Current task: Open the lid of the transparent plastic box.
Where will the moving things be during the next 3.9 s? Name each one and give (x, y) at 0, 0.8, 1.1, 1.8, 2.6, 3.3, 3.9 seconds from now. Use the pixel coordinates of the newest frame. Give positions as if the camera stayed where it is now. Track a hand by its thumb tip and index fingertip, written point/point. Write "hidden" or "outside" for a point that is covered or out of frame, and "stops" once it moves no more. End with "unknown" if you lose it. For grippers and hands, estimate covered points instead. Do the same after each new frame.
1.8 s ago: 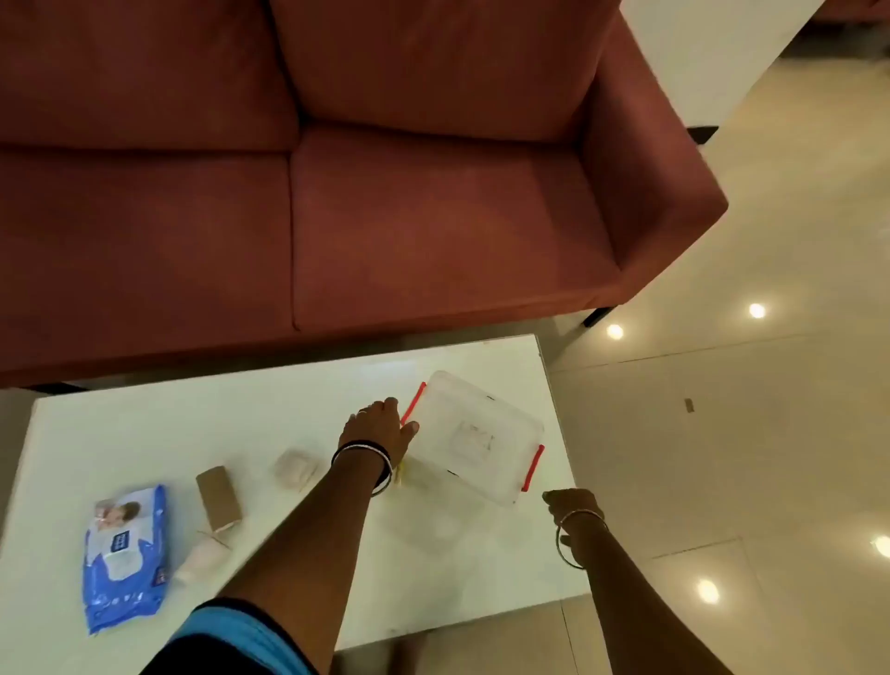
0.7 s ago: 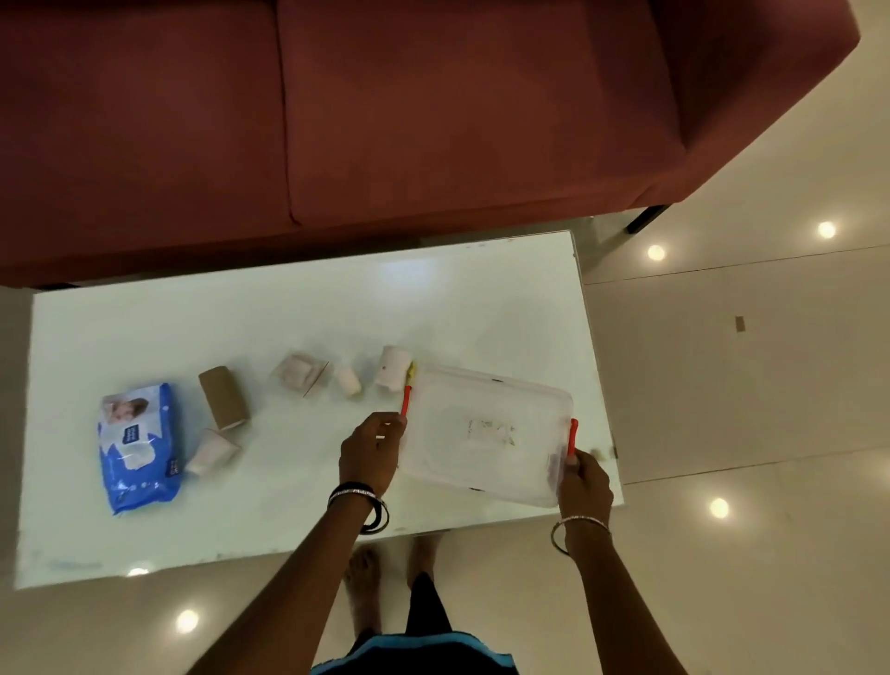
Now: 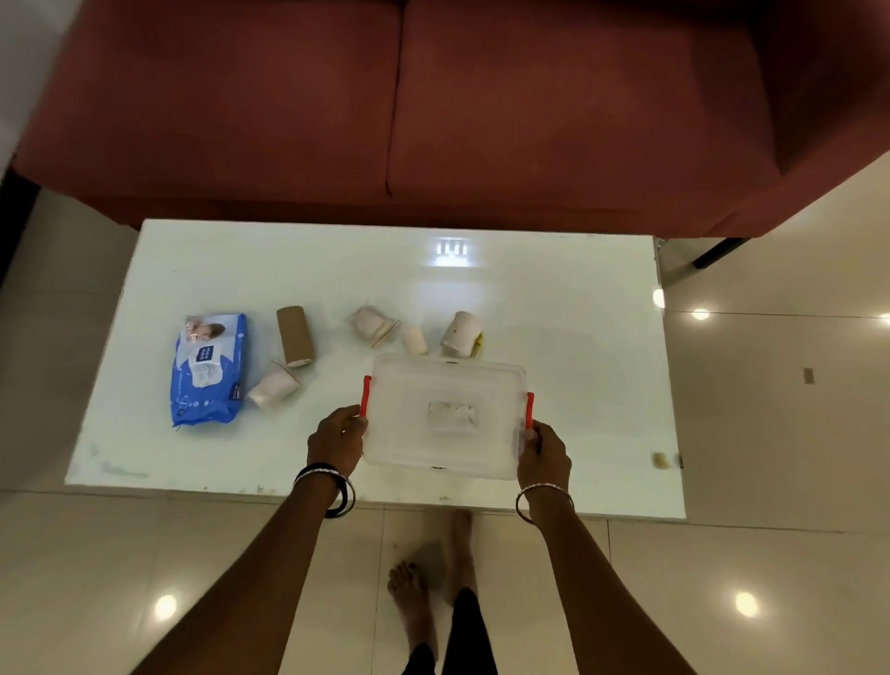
transparent plastic box with red latches: (446, 418) (436, 393) (436, 393) (438, 402) (442, 406) (446, 406) (434, 393)
transparent plastic lid: (448, 415) (439, 392) (439, 392) (440, 398) (441, 397) (434, 384) (581, 390)
left hand: (362, 420)/(366, 411) (346, 386)/(357, 399) (340, 392)/(351, 403) (354, 410)/(363, 410) (359, 433)/(365, 413) (357, 420)/(364, 412) (343, 388)/(350, 392)
right hand: (537, 436)/(527, 428) (518, 390)/(517, 401) (528, 392)/(523, 404) (422, 414)/(451, 372) (355, 427)/(361, 379) (353, 429)/(368, 363) (586, 410)/(591, 395)

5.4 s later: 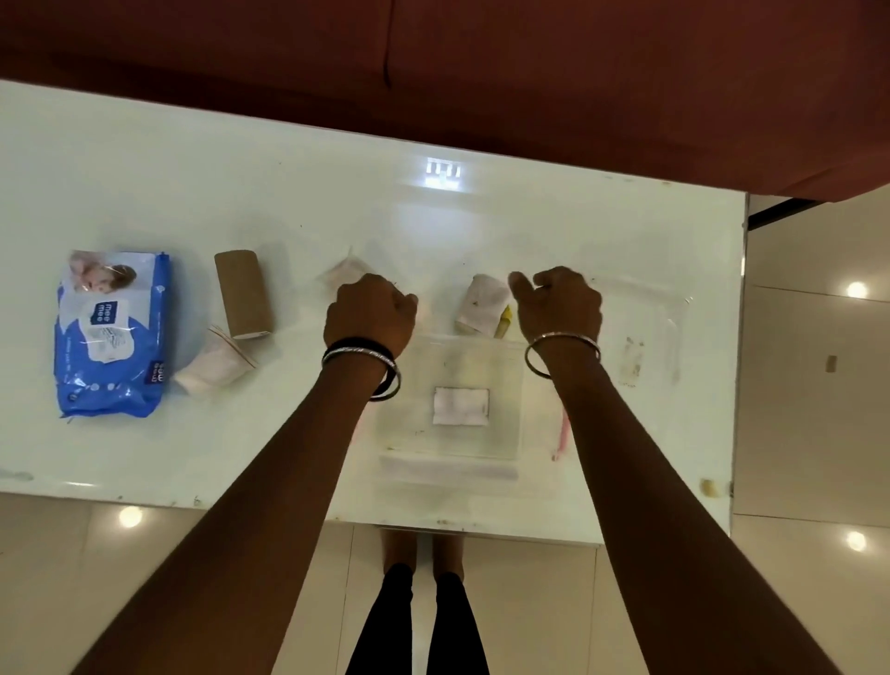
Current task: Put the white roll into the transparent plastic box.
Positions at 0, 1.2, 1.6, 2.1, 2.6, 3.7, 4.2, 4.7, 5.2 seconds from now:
large white roll with yellow tag: (483, 305) (470, 354) (409, 372) (393, 374) stops
small white roll: hidden (355, 353) (349, 395) (374, 408) (452, 412) (438, 367) stops
small zip bag with grayish roll: (348, 271) (348, 271) (348, 271) (348, 271) (348, 271) (348, 271) (348, 271) (347, 274) (335, 254)
left hand: (410, 293)/(398, 306) (369, 356)/(341, 358) (357, 399)/(338, 391) (377, 413)/(362, 402) (436, 419)/(438, 409) (396, 432)/(399, 427) (267, 345)/(280, 332) (234, 378)/(200, 352) (235, 370)/(204, 353)
right hand: (520, 270)/(536, 281) (451, 370)/(497, 347) (392, 379)/(426, 363) (401, 371)/(425, 377) (440, 425)/(441, 415) (457, 372)/(460, 374) (379, 303)/(372, 294) (340, 292)/(367, 268) (308, 268)/(354, 257)

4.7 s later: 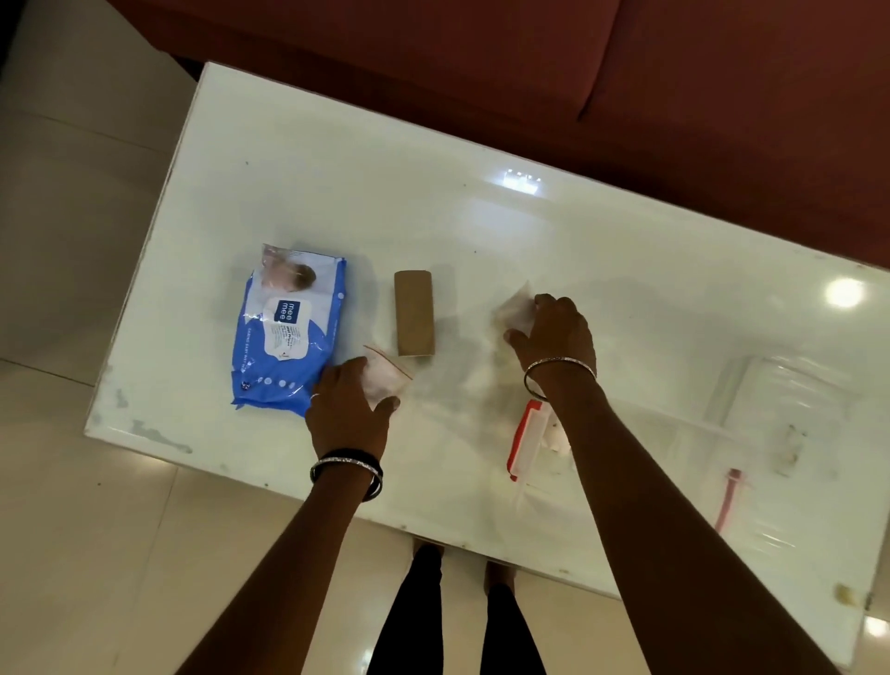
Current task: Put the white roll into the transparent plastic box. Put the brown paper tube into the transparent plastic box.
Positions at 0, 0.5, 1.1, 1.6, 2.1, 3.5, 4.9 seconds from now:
small zip bag with grayish roll: (519, 313) (546, 307) (670, 510) (560, 474) (541, 473) (546, 480) (546, 480)
small zip bag with white roll: (382, 377) (403, 382) (573, 476) (519, 463) (517, 466) (588, 481) hidden
brown paper tube: (414, 313) (414, 313) (414, 313) (414, 313) (414, 313) (414, 313) (612, 435)
left hand: (396, 398)/(364, 364) (422, 402)/(388, 377) (609, 519)/(576, 422) (546, 499)/(515, 442) (549, 502)/(504, 440) (513, 456)/(505, 451) (535, 451)/(535, 399)
right hand: (511, 330)/(537, 309) (516, 316)/(560, 312) (650, 510)/(656, 514) (554, 490)/(570, 487) (532, 471)/(562, 476) (598, 458)/(624, 469) (629, 437)/(611, 419)

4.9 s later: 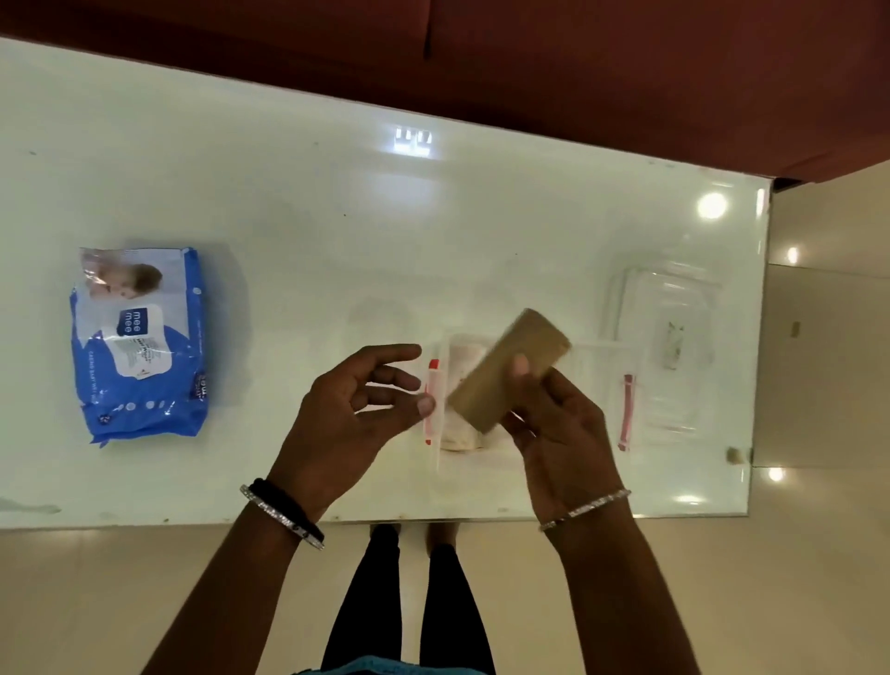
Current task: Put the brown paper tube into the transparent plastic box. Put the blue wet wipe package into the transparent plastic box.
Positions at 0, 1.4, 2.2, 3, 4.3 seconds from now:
brown paper tube: (509, 370) (556, 370) (556, 370) (556, 370) hidden
blue wet wipe package: (139, 344) (139, 344) (139, 344) (196, 354) (533, 397)
left hand: (432, 405)/(423, 352) (423, 426)/(414, 396) (119, 407)/(130, 411) (95, 384)/(86, 390) (463, 389)/(459, 361)
right hand: (516, 367)/(502, 354) (515, 405)/(526, 436) (149, 307)/(172, 232) (238, 322)/(270, 331) (576, 411)/(574, 410)

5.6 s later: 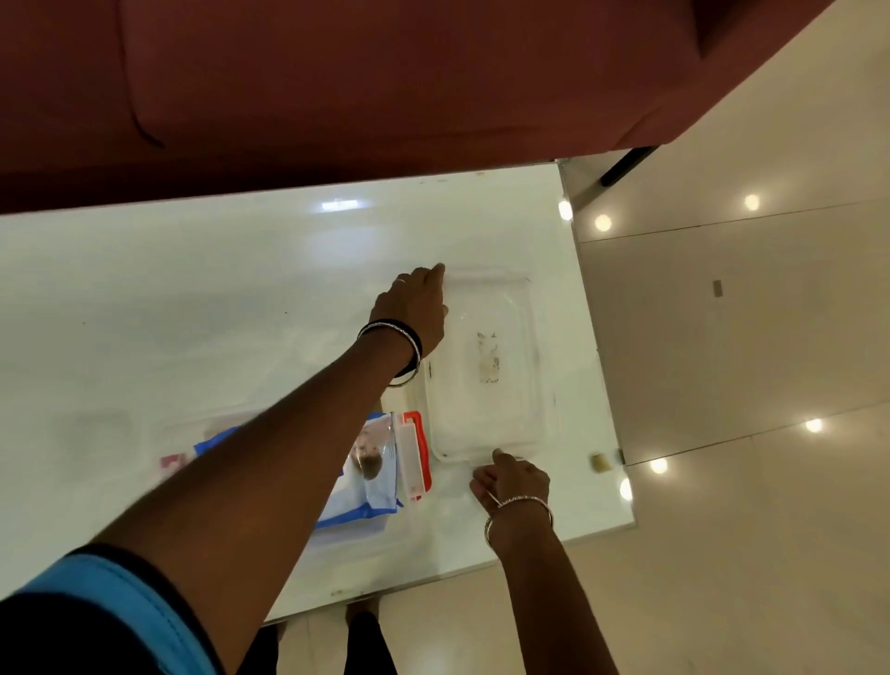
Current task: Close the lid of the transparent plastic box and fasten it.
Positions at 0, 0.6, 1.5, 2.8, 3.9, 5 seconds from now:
transparent plastic box with red latches: (306, 480) (306, 480) (306, 480) (306, 480) (296, 483) (178, 423)
transparent plastic lid: (485, 360) (433, 326) (270, 500) (297, 478) (284, 485) (162, 423)
blue wet wipe package: (331, 476) (331, 476) (331, 476) (331, 476) (331, 476) (213, 413)
left hand: (440, 305)/(436, 264) (250, 282)/(295, 276) (134, 522)/(124, 456) (167, 508)/(174, 495) (159, 516)/(130, 491) (19, 452)/outside
right hand: (492, 455)/(494, 461) (519, 400)/(543, 388) (424, 494)/(428, 429) (399, 454)/(424, 431) (408, 454)/(418, 455) (283, 399)/(304, 380)

